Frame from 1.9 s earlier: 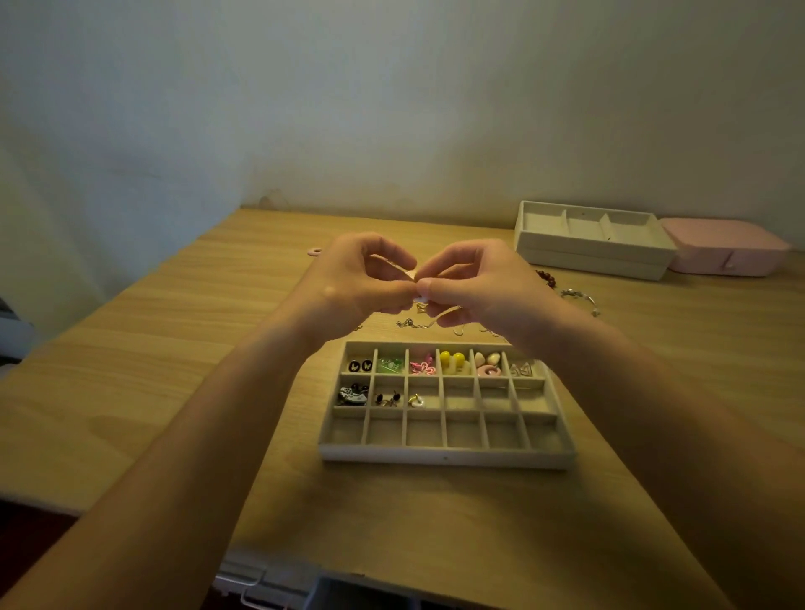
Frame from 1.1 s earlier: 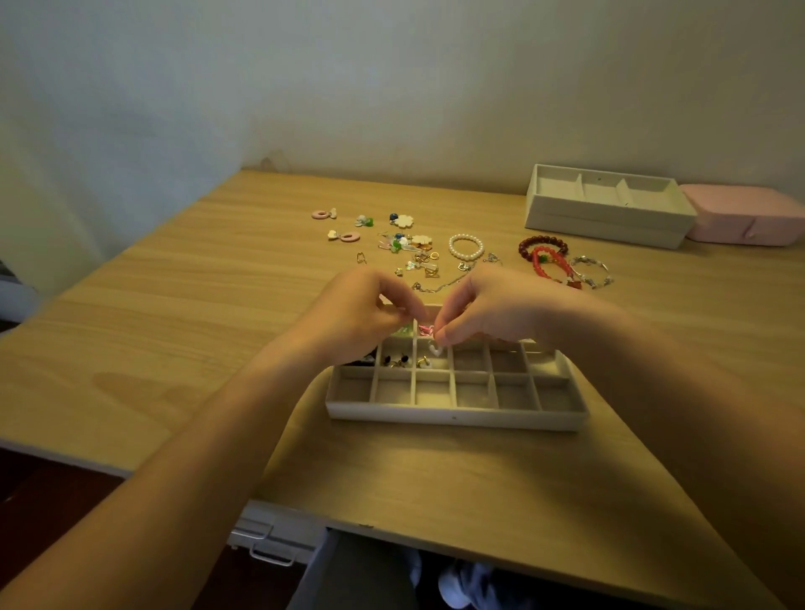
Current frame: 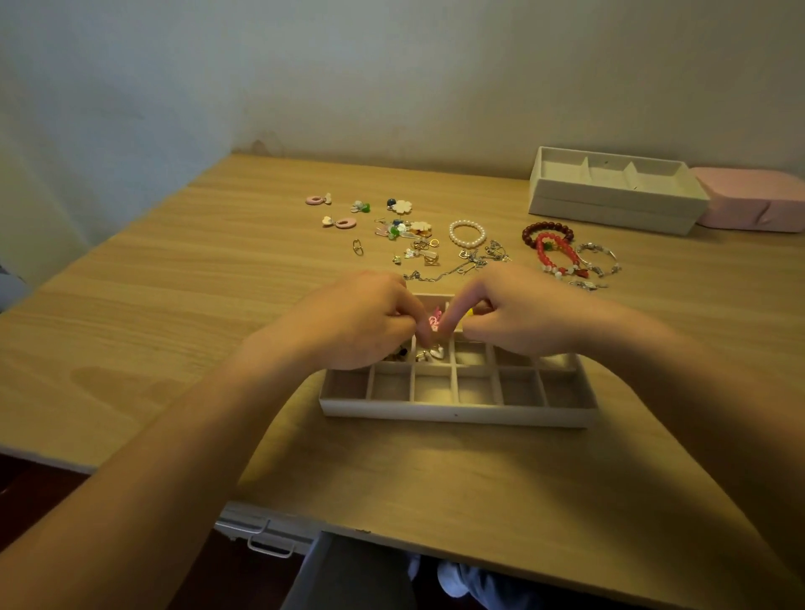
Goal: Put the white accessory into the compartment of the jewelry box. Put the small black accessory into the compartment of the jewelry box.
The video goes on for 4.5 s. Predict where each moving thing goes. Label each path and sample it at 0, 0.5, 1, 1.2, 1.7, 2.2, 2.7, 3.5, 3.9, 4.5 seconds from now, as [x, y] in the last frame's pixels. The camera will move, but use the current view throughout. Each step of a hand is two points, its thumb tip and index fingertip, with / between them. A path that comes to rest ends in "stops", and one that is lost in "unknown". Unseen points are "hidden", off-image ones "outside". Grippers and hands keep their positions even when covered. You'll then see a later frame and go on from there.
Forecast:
small black and gold earring: hidden hidden [358, 277] [358, 277] [386, 256] [420, 230] [437, 231] [456, 235] [464, 268] [466, 351]
left hand: [418, 315]/[438, 341] [418, 331]/[439, 350] [368, 231]/[387, 235] [367, 236]/[376, 230] [360, 281]/[365, 275] [416, 235]/[418, 222] [433, 236]/[435, 219] [450, 230]/[451, 242] [462, 268]/[465, 272] [450, 289]/[451, 302]
right hand: [452, 319]/[426, 331] [456, 335]/[420, 349] [458, 233]/[442, 244] [439, 228]/[428, 231] [390, 225]/[383, 229] [427, 220]/[418, 221] [445, 239]/[439, 226] [457, 238]/[448, 229] [464, 265]/[454, 257] [458, 340]/[454, 335]

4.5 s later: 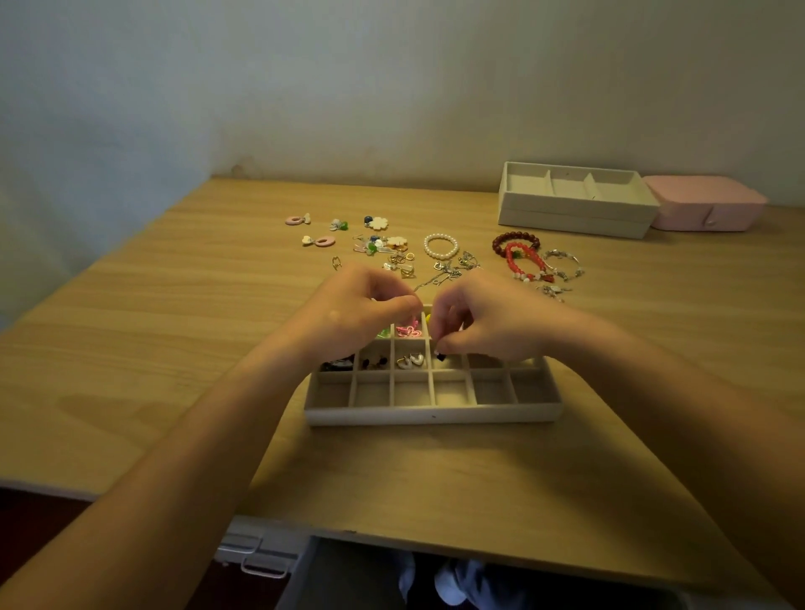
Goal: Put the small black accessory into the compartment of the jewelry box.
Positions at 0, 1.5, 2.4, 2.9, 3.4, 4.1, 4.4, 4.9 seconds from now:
small black and gold earring: [387, 267] [375, 273] [422, 236] [438, 235] [437, 288] [451, 352] [453, 358] [449, 359]
left hand: [422, 299]/[425, 311] [377, 269]/[379, 262] [413, 237]/[419, 230] [436, 238]/[437, 234] [448, 282]/[441, 285] [459, 340]/[447, 337] [460, 346]/[448, 346] [464, 339]/[461, 339]
right hand: [433, 346]/[429, 342] [408, 250]/[399, 253] [427, 234]/[422, 238] [441, 233]/[438, 238] [439, 277]/[436, 286] [447, 290]/[448, 298] [451, 291]/[451, 300] [454, 294]/[453, 300]

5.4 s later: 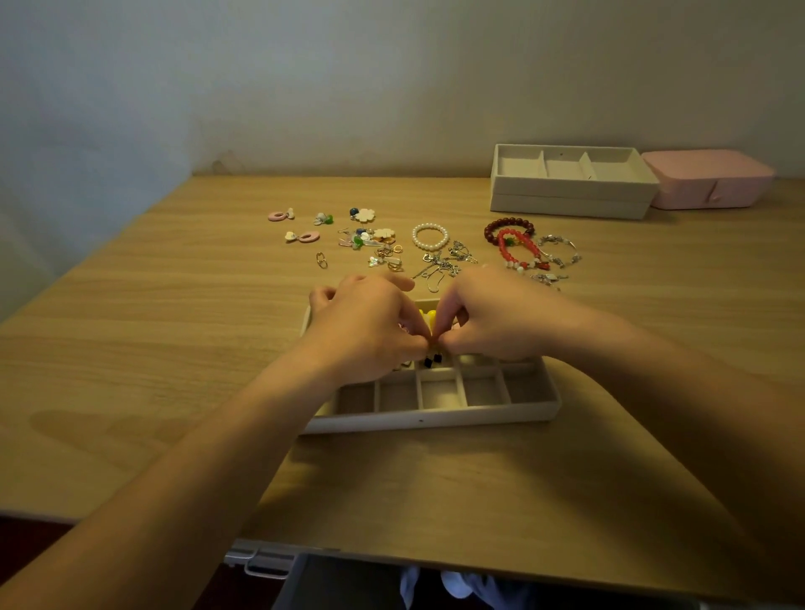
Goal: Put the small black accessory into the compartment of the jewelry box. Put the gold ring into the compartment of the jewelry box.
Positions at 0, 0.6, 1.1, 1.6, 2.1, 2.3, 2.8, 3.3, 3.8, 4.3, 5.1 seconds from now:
gold ring: [395, 265] [395, 265] [395, 265] [395, 265] [395, 265] [395, 265] [395, 265] [395, 265] [386, 267] [389, 237] [446, 279]
left hand: [434, 342]/[434, 339] [432, 335]/[440, 336] [433, 337]/[437, 338] [430, 335]/[439, 342] [422, 327]/[440, 355] [430, 332]/[448, 347] [355, 250]/[370, 247] [367, 257]/[367, 249] [329, 241]/[337, 236] [381, 238]/[392, 223] [440, 285]/[447, 278]
right hand: [432, 336]/[423, 341] [432, 352]/[423, 348] [440, 347]/[439, 356] [444, 337]/[431, 344] [440, 344]/[429, 356] [438, 333]/[435, 347] [432, 228]/[424, 239] [396, 243]/[390, 241] [381, 268]/[384, 262] [401, 244]/[387, 241] [452, 279]/[439, 275]

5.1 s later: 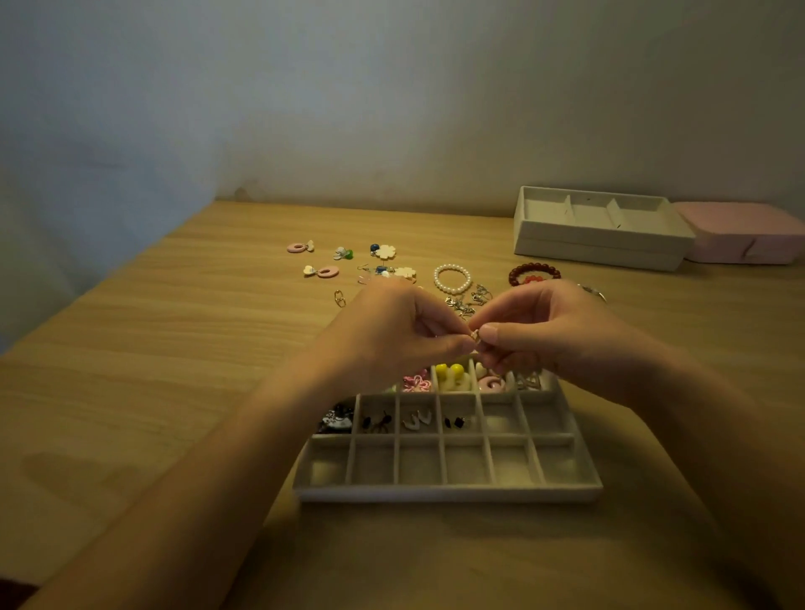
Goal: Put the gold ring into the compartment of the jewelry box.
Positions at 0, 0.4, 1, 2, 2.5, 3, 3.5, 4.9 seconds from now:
gold ring: [475, 337] [487, 400] [489, 400] [494, 407] stops
gold ring: [340, 298] [340, 298] [340, 298] [340, 298] [340, 298] [340, 298] hidden [497, 353]
left hand: [469, 343]/[477, 336] [484, 404]/[490, 396] [486, 403]/[493, 396] [496, 378]/[497, 368] [489, 374]/[486, 371] [322, 280]/[325, 284] [344, 291]/[347, 289] [497, 347]/[494, 340]
right hand: [482, 338]/[468, 332] [490, 403]/[481, 391] [506, 353]/[503, 359] [510, 345]/[507, 351] [506, 340]/[504, 344] [389, 272]/[373, 281] [366, 268]/[354, 274] [494, 349]/[489, 351]

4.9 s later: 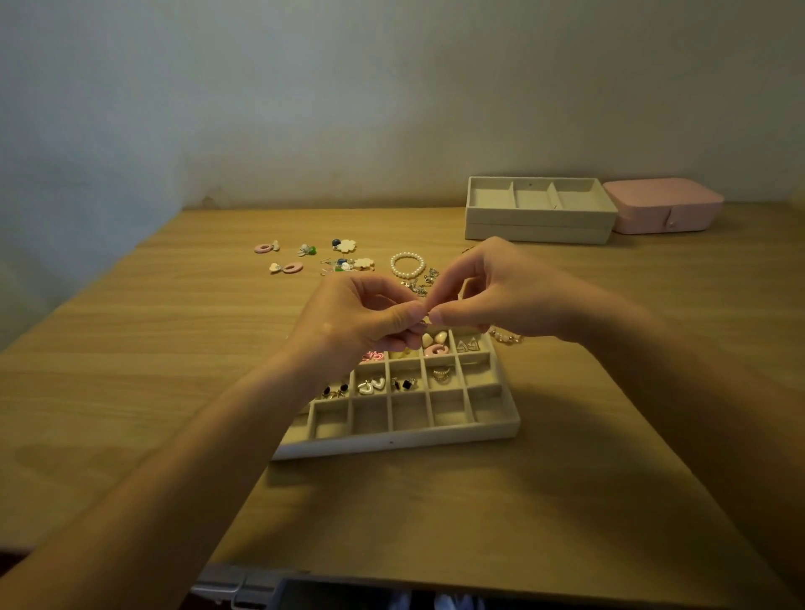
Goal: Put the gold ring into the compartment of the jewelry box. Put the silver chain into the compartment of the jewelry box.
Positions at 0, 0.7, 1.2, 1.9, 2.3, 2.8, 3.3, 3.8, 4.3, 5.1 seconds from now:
gold ring: [426, 317] [440, 379] stops
left hand: [425, 311]/[425, 307] [419, 322]/[420, 327] [414, 317]/[415, 324] [432, 347]/[448, 361] [431, 348]/[447, 362] [400, 367]/[411, 372] [405, 374]/[411, 370] [412, 360]/[409, 361] [374, 278]/[369, 287] [354, 278]/[362, 272]
right hand: [424, 315]/[421, 317] [438, 376]/[428, 375] [437, 379]/[429, 382] [463, 352]/[437, 371] [460, 357]/[433, 374] [416, 358]/[399, 377] [420, 351]/[402, 372] [418, 317]/[403, 336] [416, 260]/[407, 267] [398, 276]/[386, 279]

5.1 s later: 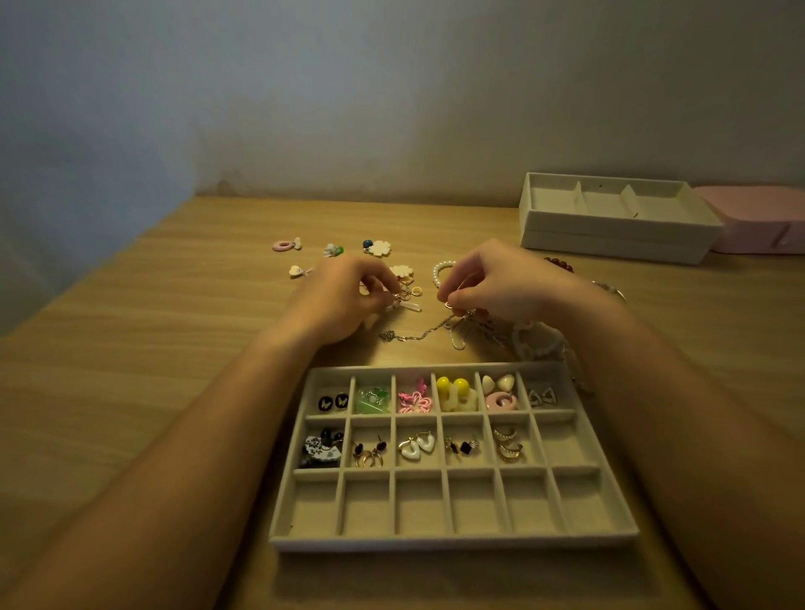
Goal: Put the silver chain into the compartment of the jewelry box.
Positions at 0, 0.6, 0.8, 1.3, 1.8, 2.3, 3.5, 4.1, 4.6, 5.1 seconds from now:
silver chain with white charm: [402, 302] [416, 314] [411, 315] [418, 306] [425, 281] [439, 274] [592, 334] [598, 347] [596, 381] [575, 430]
left hand: [391, 292]/[402, 286] [410, 307]/[415, 301] [406, 299]/[412, 296] [412, 298]/[409, 293] [420, 283]/[421, 275] [418, 288]/[424, 263] [586, 277]/[580, 235] [597, 386]/[582, 345] [581, 402]/[568, 385] [562, 455]/[572, 438]
right hand: [447, 295]/[432, 298] [434, 286]/[427, 287] [435, 287]/[424, 285] [426, 280]/[414, 281] [425, 276]/[412, 283] [463, 270]/[444, 277] [579, 293]/[564, 294] [581, 282]/[575, 289] [581, 329]/[576, 320] [558, 394]/[561, 389]

